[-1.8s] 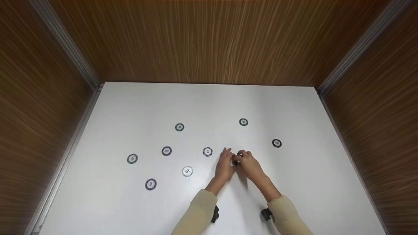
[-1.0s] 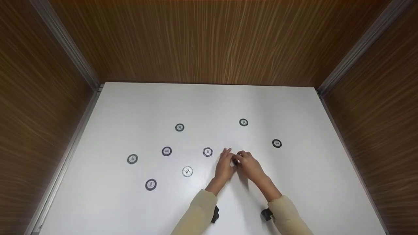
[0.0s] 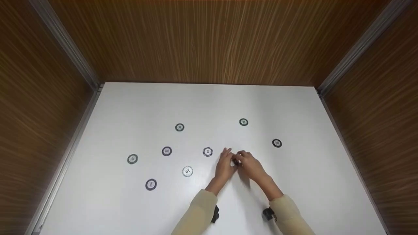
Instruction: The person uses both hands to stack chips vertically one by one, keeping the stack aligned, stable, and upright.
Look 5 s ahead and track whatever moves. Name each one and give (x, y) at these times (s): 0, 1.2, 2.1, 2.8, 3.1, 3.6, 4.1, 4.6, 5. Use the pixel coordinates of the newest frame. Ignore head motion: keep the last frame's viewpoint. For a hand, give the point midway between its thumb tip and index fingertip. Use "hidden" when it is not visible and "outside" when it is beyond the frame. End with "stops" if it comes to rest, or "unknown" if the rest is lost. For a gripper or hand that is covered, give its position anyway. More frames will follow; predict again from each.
black poker chip: (277, 143) (277, 143) (274, 142) (273, 147) (273, 149) (271, 150) (269, 149) (264, 150) (258, 151)
right hand: (239, 159) (279, 143) (276, 141) (275, 145) (273, 146) (270, 149) (266, 152) (262, 154) (256, 155)

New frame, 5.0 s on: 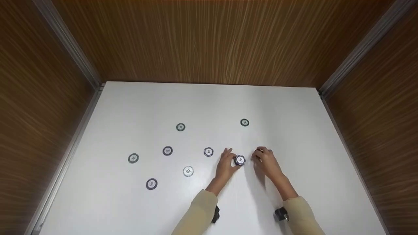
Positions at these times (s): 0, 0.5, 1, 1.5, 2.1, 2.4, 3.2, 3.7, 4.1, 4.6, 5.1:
black poker chip: (259, 152) (249, 154) (243, 156) (240, 158) stops
right hand: (257, 156) (248, 159) (243, 158) (241, 158) (240, 159) (241, 159) (240, 159) (239, 157) (243, 150) (246, 144) (248, 141)

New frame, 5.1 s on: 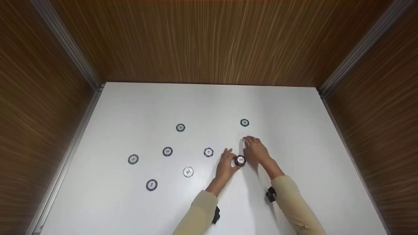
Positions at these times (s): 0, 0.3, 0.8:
right hand: (248, 141) (248, 138) (247, 130)

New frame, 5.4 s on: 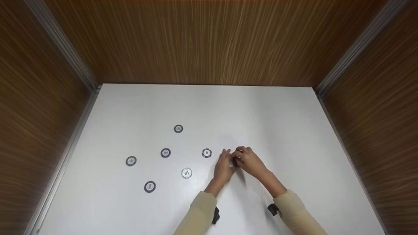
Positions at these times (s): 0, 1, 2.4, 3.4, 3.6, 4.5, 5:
left hand: (239, 159) (238, 161) (239, 161) (229, 154) (218, 150) stops

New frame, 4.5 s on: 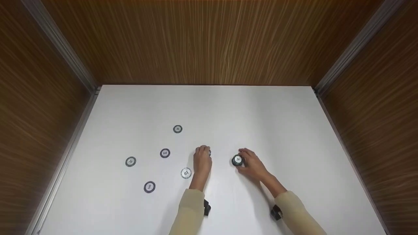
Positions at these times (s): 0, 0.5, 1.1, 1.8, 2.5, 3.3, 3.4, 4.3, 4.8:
stack of poker chips: (237, 161) (234, 159) (234, 158) (231, 156) (227, 154) (232, 153) hidden hidden hidden
green poker chip: (238, 159) (235, 157) (234, 156) (232, 154) (228, 152) (232, 152) hidden hidden hidden
blue and white poker chip: (208, 153) (209, 153) (209, 153) (209, 152) (217, 147) (229, 149) (230, 150) hidden hidden
left hand: (212, 150) (215, 152) (215, 155) (213, 153) (221, 149) (234, 149) stops
right hand: (241, 159) (238, 156) (237, 156) (235, 154) (232, 151) stops

